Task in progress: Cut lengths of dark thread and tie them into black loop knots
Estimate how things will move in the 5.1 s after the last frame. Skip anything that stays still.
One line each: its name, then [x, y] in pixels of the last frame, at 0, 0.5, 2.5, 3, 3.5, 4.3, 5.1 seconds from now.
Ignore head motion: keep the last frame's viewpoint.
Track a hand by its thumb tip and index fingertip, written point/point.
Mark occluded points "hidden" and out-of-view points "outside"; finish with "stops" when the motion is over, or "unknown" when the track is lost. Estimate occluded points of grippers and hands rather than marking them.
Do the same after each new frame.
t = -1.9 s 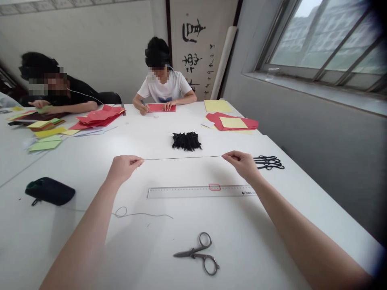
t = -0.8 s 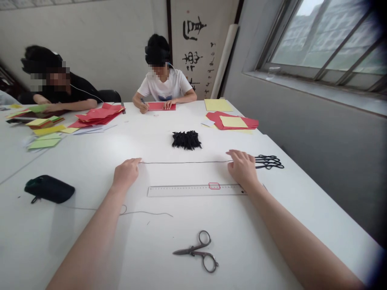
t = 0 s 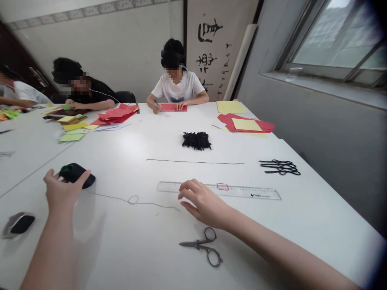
spool of dark thread: [79, 175] [100, 169] [88, 177] [96, 178] [102, 179] stops
length of dark thread: hidden hidden hidden hidden hidden [202, 149] [208, 181]
small black loop knot: [67, 181] [64, 177] [65, 182] hidden hidden hidden [85, 172]
left hand: [93, 173]/[54, 171] [99, 169]/[101, 163] [94, 168]/[85, 169] unknown
right hand: [184, 203]/[179, 201] [163, 221]/[156, 202] unknown

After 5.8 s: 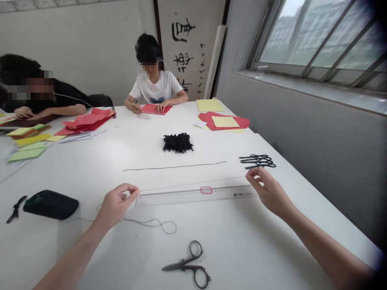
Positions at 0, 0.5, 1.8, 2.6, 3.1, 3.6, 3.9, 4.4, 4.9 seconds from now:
right hand: [247, 175]/[248, 179] [241, 193]/[240, 184] [243, 193]/[246, 186] [243, 193]/[248, 186] [243, 193]/[251, 186] stops

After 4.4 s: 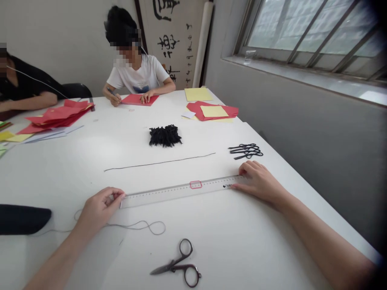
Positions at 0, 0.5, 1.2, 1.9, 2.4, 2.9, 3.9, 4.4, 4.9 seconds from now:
metal scissors: [175, 266] [175, 266] [175, 266] [175, 266] [175, 266] [175, 266] [175, 266] [177, 271] [122, 245]
length of dark thread: [183, 184] [184, 184] [184, 185] [185, 186] [183, 185] [183, 185] [183, 186] [179, 189] [178, 192]
left hand: [126, 195]/[122, 196] [122, 196]/[121, 198] [120, 196]/[119, 199] [120, 196]/[121, 198] [119, 195]/[119, 198] [120, 197]/[119, 201] [115, 198]/[116, 201] [111, 197]/[114, 199] [105, 210]/[109, 207]
right hand: [232, 185]/[241, 177] [232, 185]/[241, 177] [232, 185]/[240, 178] [124, 196]/[123, 197] [136, 190]/[136, 194] [139, 190]/[143, 194] [148, 210]/[151, 212] [203, 277]/[181, 264] [89, 262]/[113, 271]

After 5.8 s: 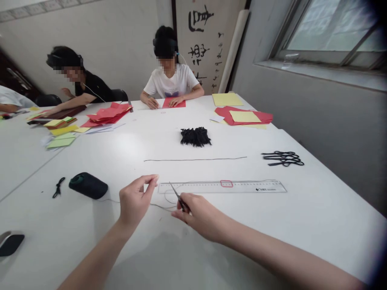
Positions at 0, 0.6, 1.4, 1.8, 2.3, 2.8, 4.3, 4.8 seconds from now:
metal scissors: [181, 201] [192, 266] [190, 275] stops
length of dark thread: [218, 181] [218, 182] [219, 183] [226, 183] [229, 182] [229, 184] [225, 188] [190, 171]
left hand: [155, 180]/[156, 179] [159, 176]/[159, 179] [168, 182]/[166, 180] [177, 185]/[180, 190] [181, 190]/[178, 198] [184, 195]/[185, 201] [181, 190]/[181, 200] [165, 181]/[164, 187]
right hand: [173, 213]/[180, 214] [206, 265]/[205, 272] [176, 203]/[175, 204] [181, 190]/[183, 194] [185, 188]/[186, 192] [183, 188]/[183, 192] [177, 189]/[175, 194] [217, 147]/[221, 156]

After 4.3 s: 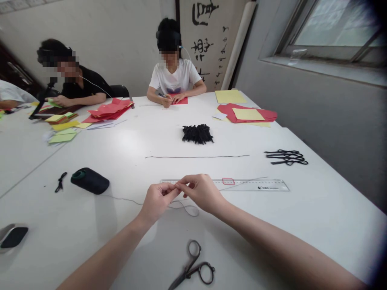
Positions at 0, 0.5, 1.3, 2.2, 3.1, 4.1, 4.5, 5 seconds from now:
metal scissors: [190, 270] [190, 270] [190, 270] [190, 270] [190, 270] [190, 266] [190, 264] [179, 222]
length of dark thread: [227, 185] [192, 168] [217, 191] [239, 171] [242, 177] [237, 185] stops
left hand: [182, 187]/[182, 197] [167, 178]/[165, 184] [192, 177]/[195, 170] [192, 186]/[188, 190] [186, 192]/[184, 195] [186, 189]/[185, 194] stops
right hand: [178, 185]/[176, 190] [220, 144]/[224, 153] [259, 158]/[264, 168] unknown

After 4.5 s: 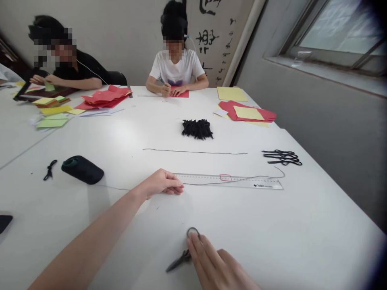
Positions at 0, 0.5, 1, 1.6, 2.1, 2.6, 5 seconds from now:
metal scissors: [186, 255] [177, 215] [184, 214] [180, 207] [180, 206] [179, 207] [185, 229]
length of dark thread: [236, 180] [234, 180] [234, 179] [232, 178] [231, 178] [231, 179] [225, 177]
left hand: [185, 183]/[183, 188] [184, 182]/[181, 188] [185, 182]/[182, 188] [183, 180]/[182, 186] [182, 179]/[181, 185] [182, 180]/[181, 185] [93, 158]/[86, 160]
right hand: [201, 258]/[188, 242] [185, 212]/[177, 221] [186, 231]/[192, 228] [174, 210]/[187, 221] [174, 207]/[187, 218] [174, 208]/[187, 218] [165, 169]/[163, 166]

